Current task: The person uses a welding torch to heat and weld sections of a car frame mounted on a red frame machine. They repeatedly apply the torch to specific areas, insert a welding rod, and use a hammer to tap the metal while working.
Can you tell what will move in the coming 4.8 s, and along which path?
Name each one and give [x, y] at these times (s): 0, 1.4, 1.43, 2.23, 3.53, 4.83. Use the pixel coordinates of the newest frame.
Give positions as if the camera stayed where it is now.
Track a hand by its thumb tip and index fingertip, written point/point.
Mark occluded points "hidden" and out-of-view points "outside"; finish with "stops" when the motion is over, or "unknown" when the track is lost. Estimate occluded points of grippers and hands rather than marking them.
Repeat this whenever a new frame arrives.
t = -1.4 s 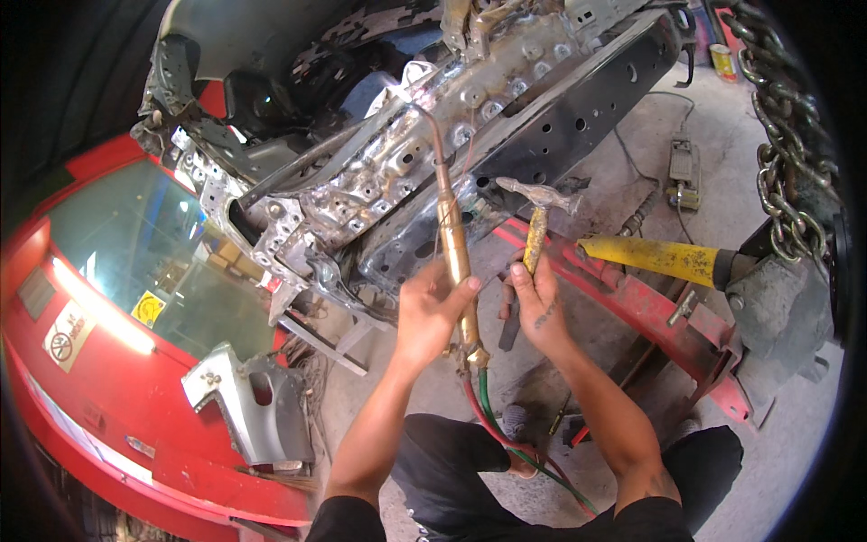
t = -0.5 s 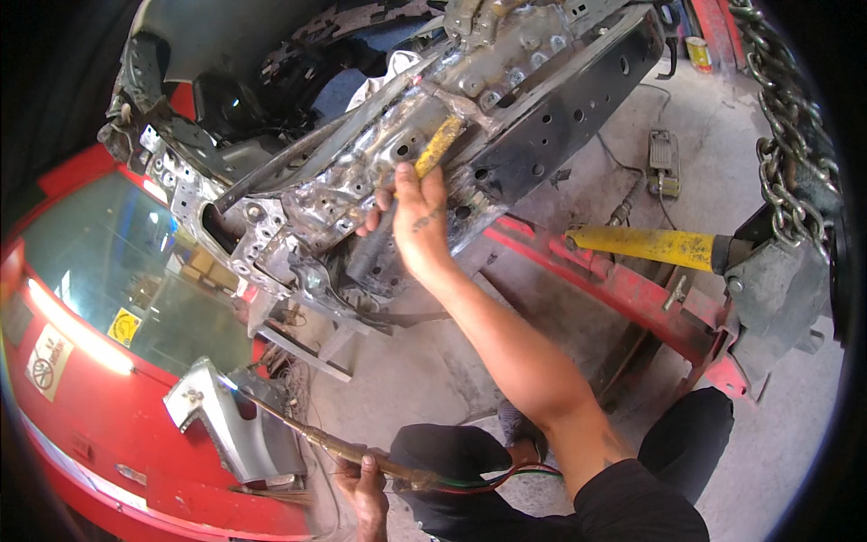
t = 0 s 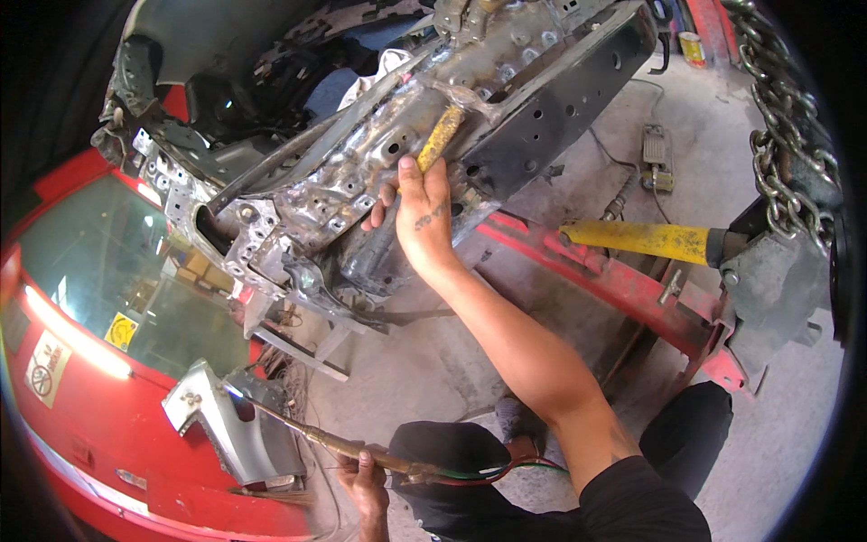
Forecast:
brass welding torch with hoses: [329, 442] [351, 446] [351, 444] [353, 437] [357, 437] [361, 436]
yellow-handled body hammer: [435, 144] [433, 162] [439, 164] [445, 135] [457, 132] [404, 180]
left hand: [364, 449]/[362, 442] [378, 454]/[379, 449] [377, 454]/[378, 449] [376, 447]/[379, 442] [382, 447]/[384, 441] [388, 450]/[390, 444]
right hand: [410, 154]/[406, 161] [402, 180]/[401, 183] [407, 183]/[405, 186] [416, 146]/[416, 149] [429, 151]/[426, 153] [383, 199]/[387, 199]

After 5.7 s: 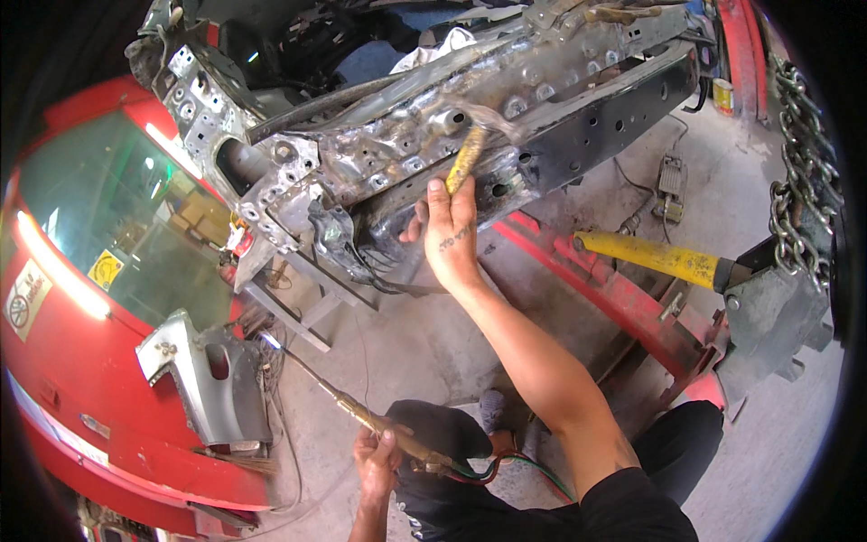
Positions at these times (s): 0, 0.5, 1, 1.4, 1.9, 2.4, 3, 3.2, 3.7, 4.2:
brass welding torch with hoses: [359, 412] [365, 407] [384, 414] [433, 380] [498, 363] [508, 381] [502, 376] [499, 376] [503, 371] [498, 367]
yellow-handled body hammer: [463, 163] [500, 201] [535, 363] [548, 373] hidden hidden hidden hidden hidden hidden
thin copper-colored welding rod: hidden hidden hidden hidden hidden hidden hidden [599, 345] [590, 324] [595, 309]
left hand: [390, 429]/[390, 424] [397, 427]/[396, 418] [422, 442]/[415, 425] [461, 416]/[460, 409] [500, 404]/[502, 383] [497, 429]/[501, 402] [494, 425]/[497, 406] [493, 423]/[495, 408] [499, 418]/[500, 402] [499, 412]/[502, 395]
right hand: [432, 181]/[433, 184] [466, 222]/[470, 216] [533, 380]/[539, 373] [546, 386]/[552, 381] [572, 416]/[578, 414] [583, 459]/[592, 452] [588, 451]/[595, 442] [577, 443]/[582, 435] [550, 421]/[553, 414] [562, 392]/[561, 382]

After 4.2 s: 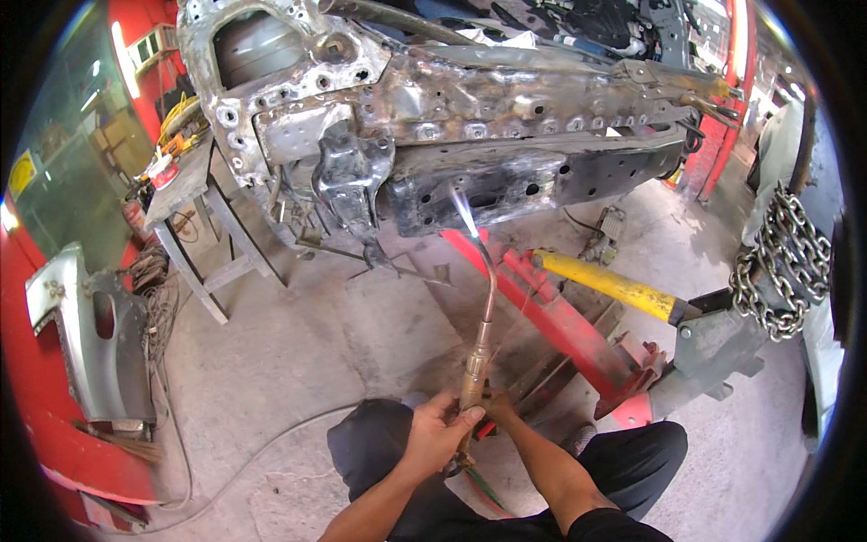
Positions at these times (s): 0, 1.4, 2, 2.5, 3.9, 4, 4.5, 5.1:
brass welding torch with hoses: [477, 366] [475, 393] [493, 411] [462, 419] [399, 419] [399, 418] [396, 414] [396, 407]
thin copper-colored welding rod: [515, 325] [521, 339] [538, 375] [521, 356] [422, 348] [418, 352] [413, 355] [408, 356]
left hand: [480, 413]/[479, 395] [491, 426]/[485, 417] [505, 440]/[497, 428] [492, 444]/[484, 427] [441, 431]/[433, 415] [437, 430]/[431, 415] [436, 427]/[431, 416] [436, 422]/[430, 409]
right hand: [476, 400]/[474, 391] [473, 484]/[476, 453] [487, 495]/[487, 462] [496, 503]/[483, 465] [488, 480]/[474, 441] [486, 478]/[472, 439] [483, 476]/[472, 442] [489, 470]/[471, 434]

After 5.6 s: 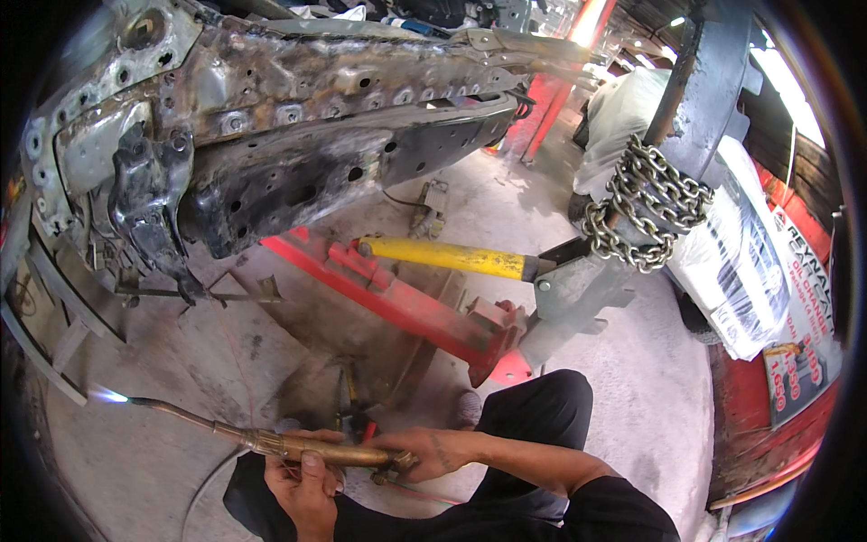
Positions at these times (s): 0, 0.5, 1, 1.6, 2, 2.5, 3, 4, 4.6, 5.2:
brass welding torch with hoses: [271, 443] [253, 439] [257, 435] [397, 194] [452, 176] [437, 196] [456, 177] [469, 166] [477, 159] [479, 158]
thin copper-colored welding rod: [248, 389] [216, 386] [206, 428] [248, 438] [279, 444] [312, 263] [279, 199] [331, 171] [381, 121] [392, 101]
left hand: [308, 449]/[305, 437] [282, 455]/[289, 437] [247, 457]/[272, 427] [278, 470]/[253, 452] [315, 491]/[289, 465] [304, 336]/[309, 296] [262, 289]/[256, 275] [293, 308]/[292, 264] [349, 173]/[346, 144] [352, 151]/[360, 126]
right hand: [405, 480]/[362, 448] [401, 490]/[345, 451] [393, 501]/[345, 443] [451, 421]/[441, 329] [472, 360]/[460, 288] [439, 347]/[429, 284] [456, 309]/[441, 249] [465, 301]/[445, 241] [468, 278]/[453, 222] [471, 275]/[454, 222]

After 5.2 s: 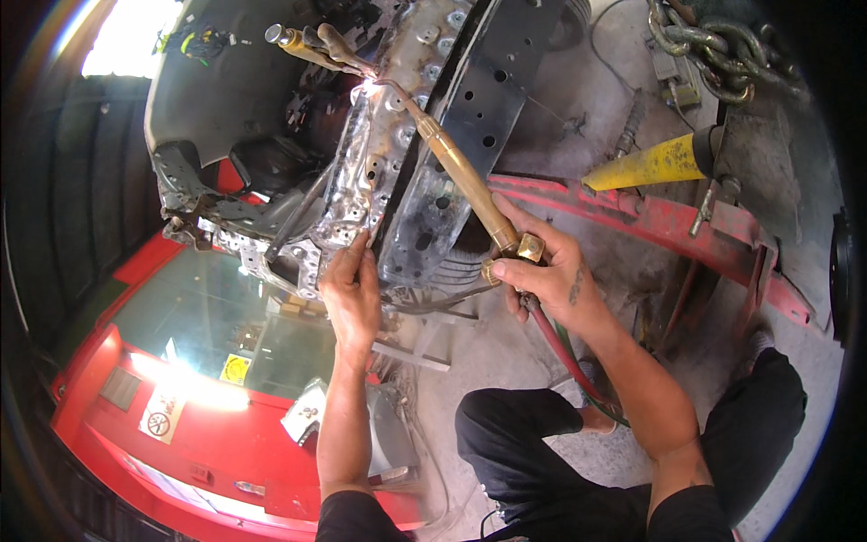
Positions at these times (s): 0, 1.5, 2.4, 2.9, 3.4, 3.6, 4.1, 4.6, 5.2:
brass welding torch with hoses: [444, 149] [446, 153] [448, 153] [449, 150] [461, 167] [461, 173] [464, 177] [476, 180] [459, 154]
yellow-handled body hammer: hidden hidden hidden hidden [640, 330] [640, 330] [640, 330] [644, 323] [580, 326]
thin copper-colored welding rod: [373, 190] [480, 335] [491, 336] [488, 349] [506, 356] hidden hidden hidden hidden
left hand: [365, 255]/[364, 233] [469, 376]/[470, 370] [473, 378]/[473, 372] [473, 376]/[474, 369] [495, 370]/[497, 364] [555, 358]/[557, 347] [637, 336]/[640, 337] [639, 342]/[636, 341] [553, 323]/[552, 325]
right hand: [501, 270]/[497, 206] [501, 275]/[498, 209] [503, 271]/[499, 208] [502, 270]/[499, 204] [490, 281]/[487, 207] [492, 288]/[488, 213] [516, 290]/[510, 219] [518, 303]/[510, 227] [520, 288]/[518, 220]

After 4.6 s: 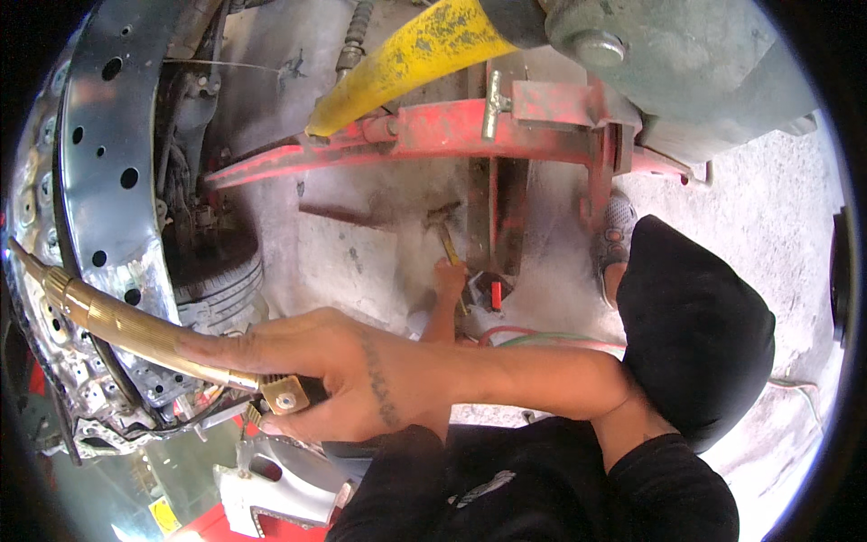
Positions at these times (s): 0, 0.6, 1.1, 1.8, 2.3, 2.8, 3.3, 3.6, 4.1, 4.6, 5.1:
brass welding torch with hoses: [102, 313] [73, 278] [54, 280] [50, 286] [52, 288] [73, 267] [108, 141] [105, 134] [104, 128] [99, 143] [114, 121]
yellow-handled body hammer: [450, 249] [381, 328] [222, 512] [78, 423] [52, 392] [33, 356] [20, 307] [38, 301] [18, 305] [27, 308] [27, 322]
left hand: [454, 264]/[450, 265] [350, 329]/[351, 328] [270, 485]/[253, 469] [116, 447]/[94, 429] [84, 422]/[62, 403] [64, 397]/[36, 369] [48, 356]/[24, 322] [56, 360]/[29, 325] [47, 359]/[21, 323] [50, 362]/[26, 327] [51, 373]/[27, 339]
right hand: [279, 428]/[185, 345] [263, 420]/[191, 319] [225, 413]/[154, 308] [228, 419]/[155, 315] [229, 415]/[159, 318] [242, 393]/[178, 293] [265, 322]/[215, 205] [266, 327]/[215, 202] [267, 328]/[213, 203] [268, 331]/[210, 210] [279, 327]/[225, 202]

